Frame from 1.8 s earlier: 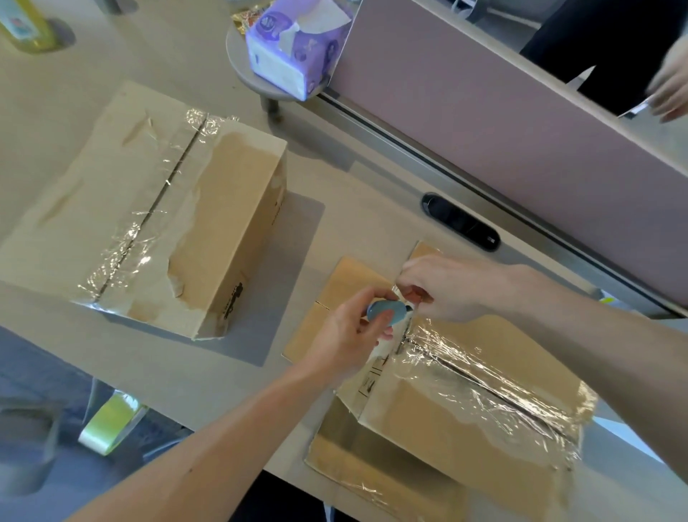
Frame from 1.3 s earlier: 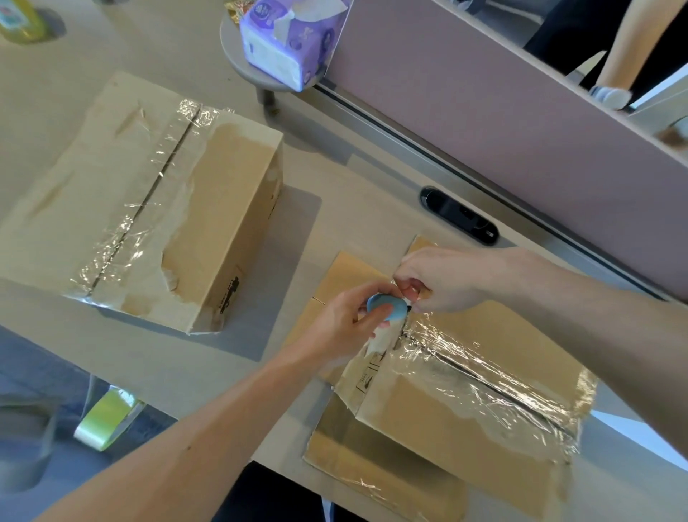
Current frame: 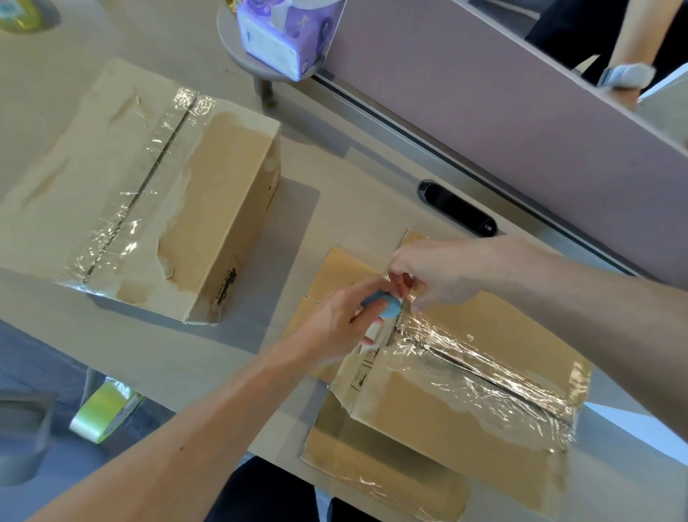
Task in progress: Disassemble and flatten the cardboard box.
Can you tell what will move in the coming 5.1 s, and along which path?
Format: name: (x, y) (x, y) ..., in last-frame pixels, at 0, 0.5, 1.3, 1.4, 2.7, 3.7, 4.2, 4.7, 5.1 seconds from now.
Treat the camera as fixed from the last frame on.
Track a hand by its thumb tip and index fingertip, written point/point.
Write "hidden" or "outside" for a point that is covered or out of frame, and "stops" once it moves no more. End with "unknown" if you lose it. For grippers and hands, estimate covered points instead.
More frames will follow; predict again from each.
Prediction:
small blue box cutter: (382, 306) (382, 306) (369, 318) (372, 322) (368, 334) (382, 323) (376, 314) (378, 328) (384, 324)
left hand: (379, 298)/(397, 296) (378, 299)/(396, 295) (366, 313)/(382, 312) (369, 317)/(384, 313) (378, 342)/(375, 324) (391, 331)/(390, 315) (387, 321)/(380, 304) (392, 332)/(388, 317) (397, 328)/(392, 314)
right hand: (407, 312)/(407, 297) (405, 291)/(411, 292) (413, 285)/(416, 292) (422, 284)/(424, 292) (394, 445)/(367, 375) (387, 425)/(379, 375) (384, 431)/(380, 384) stops

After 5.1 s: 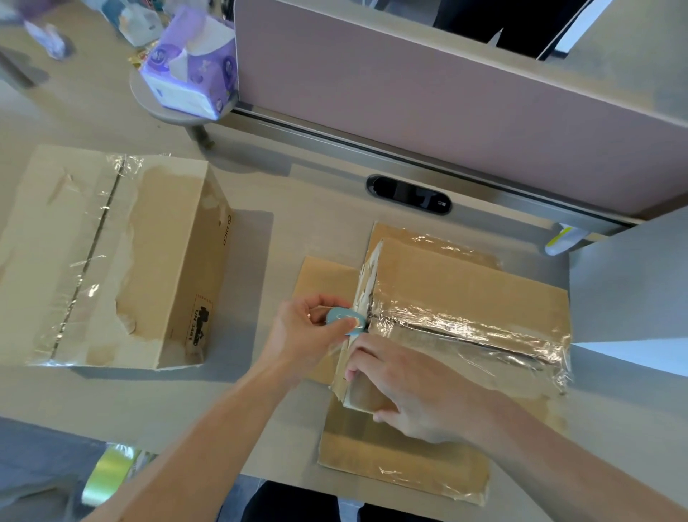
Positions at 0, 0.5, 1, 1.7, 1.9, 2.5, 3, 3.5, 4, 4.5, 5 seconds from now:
brown cardboard box with torn label: (446, 350) (446, 349) (446, 349) (430, 349) (430, 352) (436, 351) (446, 352) (455, 353) (457, 355) (453, 355) (451, 356)
small blue box cutter: (345, 321) (356, 304) (373, 303) (577, 369) (596, 377) (587, 380) (596, 381) hidden hidden hidden (545, 327)
left hand: (358, 321)/(351, 310) (364, 298)/(351, 285) (379, 297)/(372, 286) (596, 374)/(582, 354) (614, 377)/(610, 378) (590, 378)/(569, 366) (610, 378)/(582, 364) (550, 358)/(533, 351) (421, 326)/(418, 316) (376, 314)/(374, 311) (531, 312)/(553, 315)
right hand: (369, 420)/(350, 380) (402, 391)/(401, 332) (591, 384)/(563, 381) (568, 382)/(561, 384) (570, 390)/(562, 389) (561, 381)/(564, 386) (577, 382)/(579, 387) (587, 391)/(593, 395) (596, 394)/(597, 396) (595, 387)/(593, 389) (596, 397)/(633, 382)

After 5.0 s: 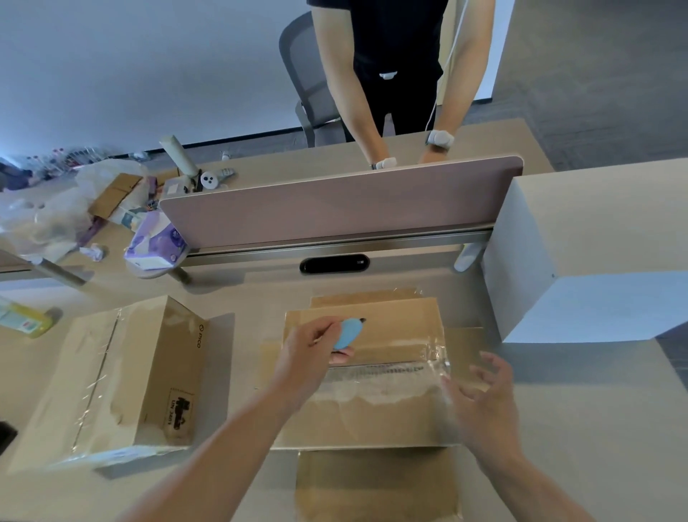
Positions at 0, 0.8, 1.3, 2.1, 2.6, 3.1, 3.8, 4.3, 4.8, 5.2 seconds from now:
brown cardboard box with torn label: (363, 377) (363, 377) (363, 377) (364, 405) (360, 423) (362, 420) (355, 380) (364, 376) (364, 372) (357, 368)
small blue box cutter: (346, 333) (511, 450) outside (496, 519) stops
left hand: (336, 326)/(353, 323) (407, 431)/(401, 364) (409, 469)/(393, 363) (405, 418)/(403, 367) (309, 493)/(315, 454) (336, 399)/(332, 381) (332, 357)/(338, 349) (314, 311)/(316, 285) (349, 395)/(336, 386) (336, 369)/(310, 373)
right hand: (437, 377)/(473, 356) (501, 454)/(507, 450) outside (498, 456)/(505, 467) (413, 487)/(405, 450) (373, 436)/(377, 395) (376, 360)/(379, 334) (376, 319)/(389, 283) (405, 413)/(369, 376) (396, 365)/(370, 357)

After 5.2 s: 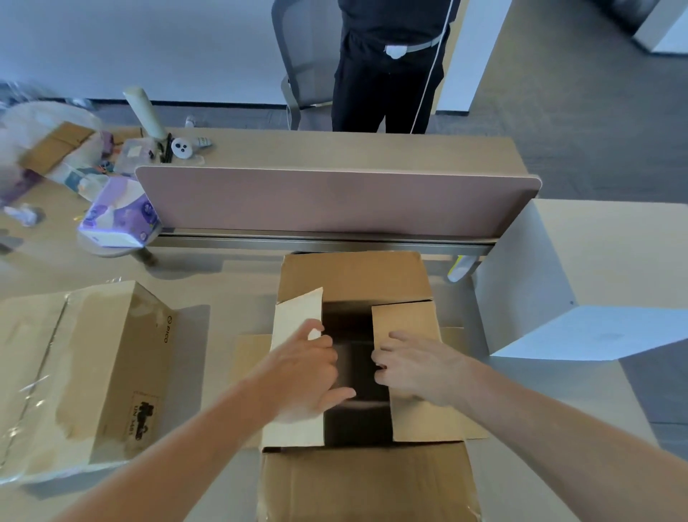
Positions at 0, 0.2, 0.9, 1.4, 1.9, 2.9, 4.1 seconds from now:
brown cardboard box with torn label: (360, 379) (357, 383) (349, 383) (341, 391) (338, 365) (351, 354) (347, 371)
left hand: (354, 385)/(316, 385) (327, 367)/(306, 370) (261, 336)/(271, 297) (287, 347)/(311, 322) (279, 414)/(294, 393) (272, 345)/(278, 329) (259, 395)/(287, 381)
right hand: (410, 381)/(380, 370) (416, 388)/(380, 373) (416, 399)/(386, 378) (416, 367)/(418, 356) (407, 304)/(428, 310) (414, 345)/(407, 277) (445, 404)/(441, 398)

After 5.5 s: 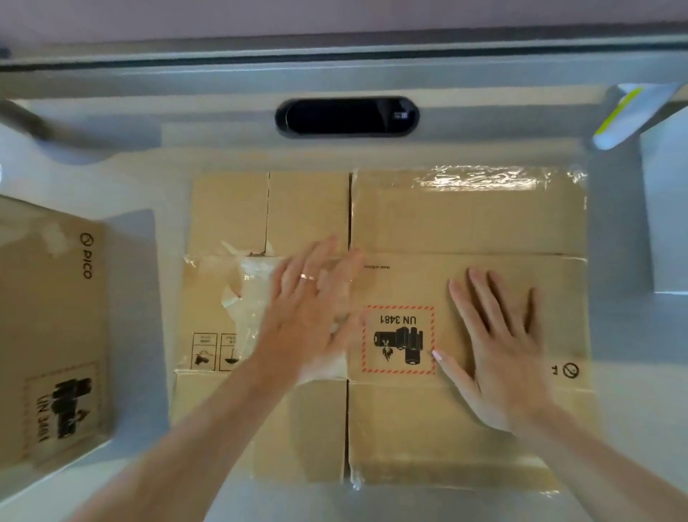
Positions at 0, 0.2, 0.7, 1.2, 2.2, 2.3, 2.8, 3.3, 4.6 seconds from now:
brown cardboard box with torn label: (382, 328) (380, 326) (384, 330) (381, 337) (359, 403) (357, 421) (360, 468) outside hidden
left hand: (360, 305)/(345, 249) (319, 271)/(298, 214) (298, 351)/(271, 292) (321, 373)/(296, 317) (311, 291)/(271, 250) (300, 310)/(238, 266) (240, 381)/(219, 370) (102, 477)/(80, 439) unknown
right hand: (438, 346)/(460, 284) (437, 345)/(458, 284) (467, 267)/(501, 213) (457, 384)/(481, 324) (448, 374)/(470, 309) (445, 374)/(466, 311) (471, 357)/(482, 352) (476, 379)/(478, 388) unknown

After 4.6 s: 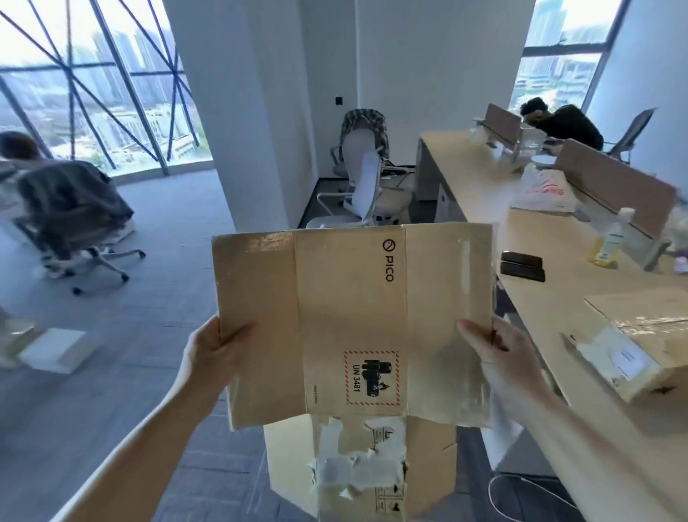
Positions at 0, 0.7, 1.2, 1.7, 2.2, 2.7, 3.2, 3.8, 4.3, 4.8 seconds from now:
brown cardboard box with torn label: (358, 371) (142, 305) (139, 223) (146, 176) (183, 153) (194, 138) (213, 130) (215, 124) (209, 138) (227, 169)
left hand: (252, 328)/(256, 317) (31, 295)/(30, 283) (51, 218)/(50, 209) (93, 175)/(94, 170) (142, 144)/(145, 146) (156, 135)/(151, 139) (205, 116)/(208, 100) (196, 116)/(194, 116) (191, 132)/(190, 132) (209, 169)/(209, 171)
right hand: (461, 324)/(456, 323) (225, 255)/(225, 257) (202, 191)/(202, 192) (173, 147)/(192, 159) (218, 141)/(217, 140) (217, 124)/(216, 124) (210, 120)/(211, 121) (227, 114)/(237, 115) (229, 137)/(230, 134) (244, 170)/(242, 168)

